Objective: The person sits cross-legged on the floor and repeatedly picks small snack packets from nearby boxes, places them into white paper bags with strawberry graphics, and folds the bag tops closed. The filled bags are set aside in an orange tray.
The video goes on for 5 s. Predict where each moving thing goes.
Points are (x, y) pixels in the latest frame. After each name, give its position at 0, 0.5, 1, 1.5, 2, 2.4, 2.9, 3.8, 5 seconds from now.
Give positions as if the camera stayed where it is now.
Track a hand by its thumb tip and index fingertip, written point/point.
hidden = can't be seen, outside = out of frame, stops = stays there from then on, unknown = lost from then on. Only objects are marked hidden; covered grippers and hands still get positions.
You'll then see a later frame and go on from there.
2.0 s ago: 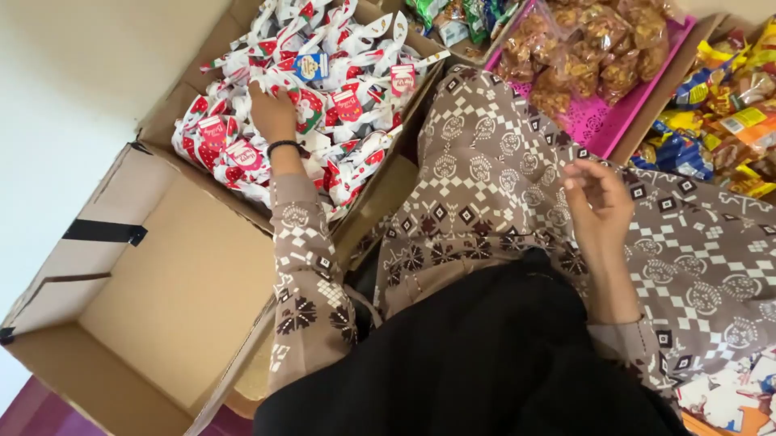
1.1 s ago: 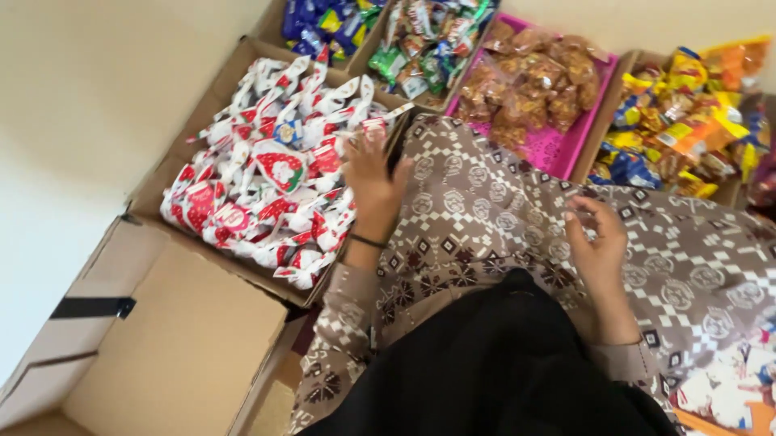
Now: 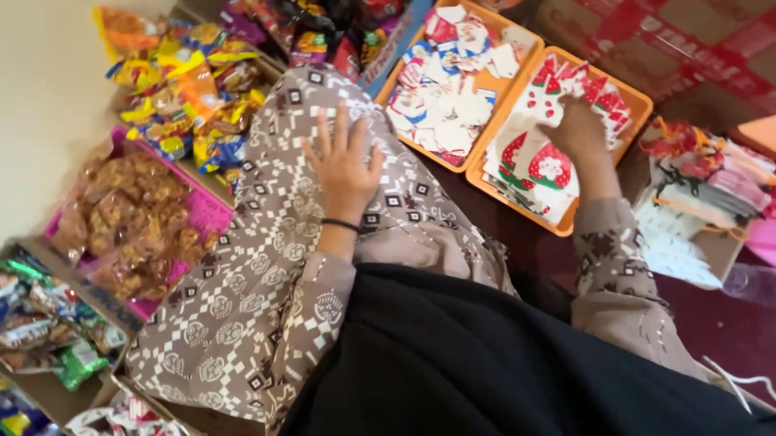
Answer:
white strawberry-print bag: (552, 157) (545, 148) (541, 148) (560, 117) (467, 127) (371, 153) (287, 181) (263, 247) (221, 232)
left hand: (378, 145)/(367, 118) (380, 142)/(370, 117) (381, 143)/(369, 117) (385, 147)/(373, 116) (446, 175)/(430, 139) (394, 169)/(387, 192) (334, 204)/(321, 197) (257, 234)/(251, 216) (272, 255)/(231, 230)
right hand: (542, 128)/(561, 102) (543, 157)/(546, 158) (534, 170)/(549, 155) (569, 96)/(562, 99) (474, 69)/(464, 69) (443, 90)/(429, 86) (321, 192)/(323, 181) (279, 206)/(273, 194) (230, 212)/(248, 232)

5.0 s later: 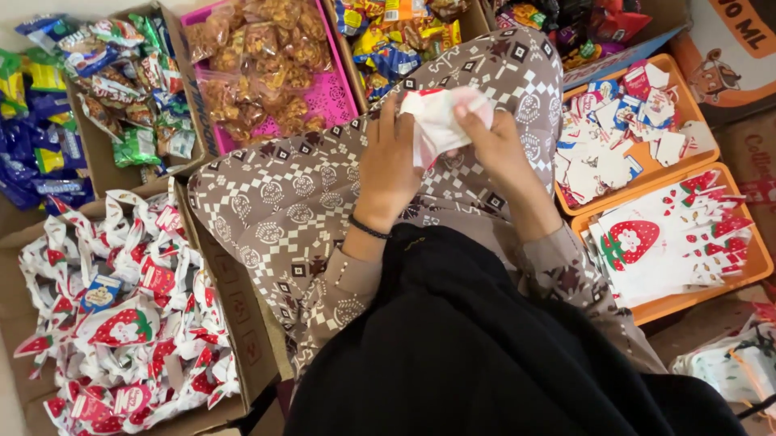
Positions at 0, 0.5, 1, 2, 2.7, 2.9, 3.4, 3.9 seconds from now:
white strawberry-print bag: (441, 119) (393, 70) (383, 66) (401, 76) (389, 99) (392, 99) (367, 96) (353, 112)
clear packet of brown snacks: (289, 115) (289, 115) (295, 113) (357, 110) (373, 140) (372, 138) (360, 132) (340, 132)
left hand: (415, 167)/(408, 120) (251, 99)/(249, 92) (307, 131)/(281, 123) (366, 125)/(355, 94) (384, 152)/(371, 127) (386, 148)/(374, 129) (390, 137)/(354, 110) (336, 140)/(318, 124)
right hand: (451, 107)/(441, 135) (418, 48)/(402, 56) (412, 41)/(405, 56) (415, 71)/(400, 64) (378, 135)/(367, 114) (383, 123)/(365, 112) (377, 125)/(362, 114) (363, 104)/(359, 117)

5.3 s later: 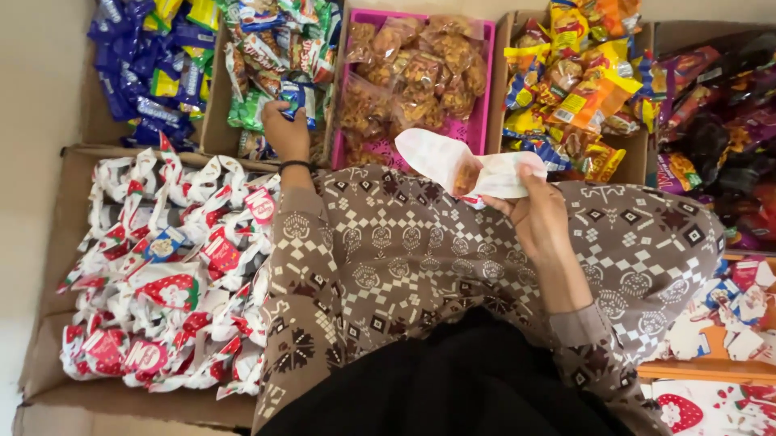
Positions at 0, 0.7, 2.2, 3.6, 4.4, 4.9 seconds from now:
white strawberry-print bag: (468, 172) (486, 221) (532, 278) (457, 219) (439, 161) (448, 166)
clear packet of brown snacks: (467, 177) (489, 228) hidden (438, 224) (418, 166) (423, 171)
blue and white Garuda snack packet: (296, 102) (391, 208) (502, 272) (456, 223) (433, 157) (438, 161)
left hand: (303, 110)/(287, 106) (382, 221)/(379, 227) (504, 303)/(526, 278) (381, 238)/(367, 209) (197, 88)/(196, 83) (214, 79)/(207, 86)
right hand: (528, 164)/(511, 168) (560, 213)/(535, 214) (571, 242)/(545, 252) (528, 181)/(514, 196) (506, 158)/(496, 157) (511, 158)/(499, 170)

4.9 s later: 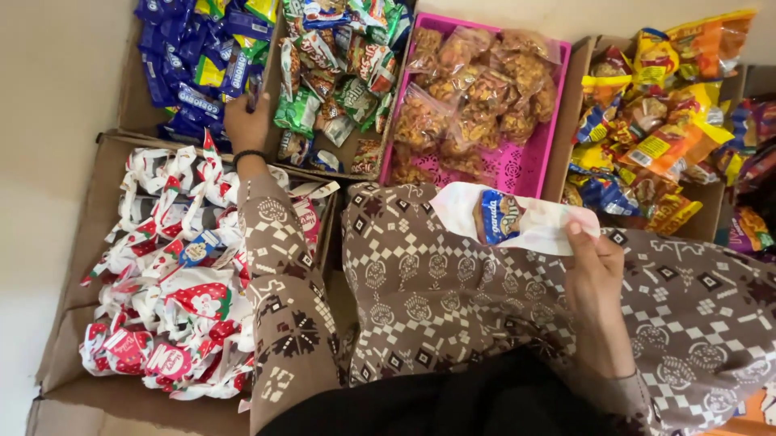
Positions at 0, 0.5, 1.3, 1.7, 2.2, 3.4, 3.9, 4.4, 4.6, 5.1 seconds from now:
white strawberry-print bag: (507, 219) (522, 242) outside outside outside outside outside outside outside outside
clear packet of brown snacks: (480, 220) (499, 245) hidden hidden hidden outside outside outside outside outside
blue and white Garuda snack packet: (501, 217) (523, 244) outside hidden hidden outside outside outside outside outside
small dark blue snack packet: (252, 90) (326, 191) outside outside (630, 430) hidden outside outside hidden hidden
left hand: (268, 96)/(258, 101) (342, 210)/(332, 200) outside outside/(631, 432) outside/(651, 427) outside outside outside outside outside
right hand: (577, 221)/(563, 231) (597, 246)/(581, 259) outside outside outside outside outside outside outside outside

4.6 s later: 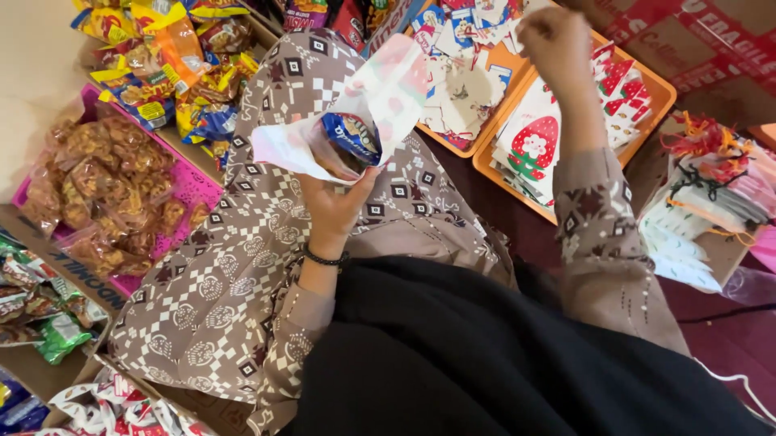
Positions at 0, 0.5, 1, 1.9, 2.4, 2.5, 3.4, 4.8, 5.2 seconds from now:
white strawberry-print bag: (342, 143) (335, 144) (330, 149) (253, 183) (243, 195) (242, 194) (262, 187) (278, 194) (283, 196)
blue and white Garuda snack packet: (352, 137) (340, 138) (333, 144) hidden hidden hidden hidden hidden hidden
small dark blue snack packet: hidden hidden hidden (278, 176) (283, 185) (284, 186) (293, 199) (300, 185) hidden
paper gift tag with string: hidden hidden (488, 95) (395, 96) (312, 127) (307, 123) (339, 128) (319, 191) hidden
left hand: (372, 173)/(330, 142) (367, 170)/(312, 131) (359, 172)/(303, 138) (290, 206)/(193, 190) (274, 217)/(175, 210) (273, 217)/(175, 211) (291, 216)/(201, 204) (315, 212)/(234, 187) (336, 187)/(261, 139)
right hand: (526, 33)/(521, 27) (490, 104)/(499, 96) (498, 94)/(496, 96) (384, 38)/(384, 17) (307, 106)/(297, 67) (299, 101)/(285, 84) (349, 78)/(342, 86) (288, 141)/(275, 128) (296, 155)/(267, 142)

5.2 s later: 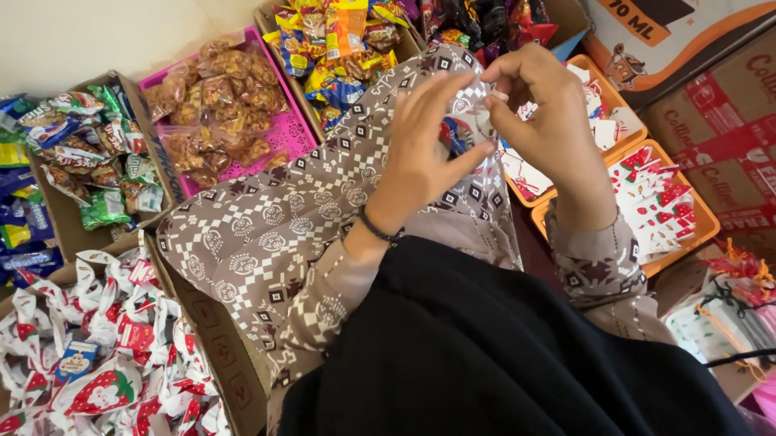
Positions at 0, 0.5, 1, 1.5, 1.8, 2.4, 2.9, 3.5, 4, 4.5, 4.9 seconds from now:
white strawberry-print bag: (461, 131) (482, 139) (485, 143) (467, 139) (464, 144) (475, 167) (466, 169) (461, 158) (467, 163) (460, 167) (457, 168)
left hand: (493, 150)/(474, 78) (491, 150)/(487, 124) (496, 150)/(488, 130) (479, 116)/(471, 122) (465, 119)/(465, 112) (486, 141)/(484, 137) (475, 119)/(464, 112) (441, 183)/(416, 93) (446, 134)/(467, 126) (429, 119)/(449, 126) (449, 126)/(462, 138)
right hand: (493, 103)/(486, 80) (507, 97)/(506, 81) (507, 105)/(508, 87) (469, 163)/(488, 111) (495, 125)/(491, 120) (497, 141)/(482, 110) (470, 148)/(472, 131) (485, 119)/(486, 108) (492, 113)/(487, 111) (511, 109)/(503, 112) (494, 125)/(488, 118)

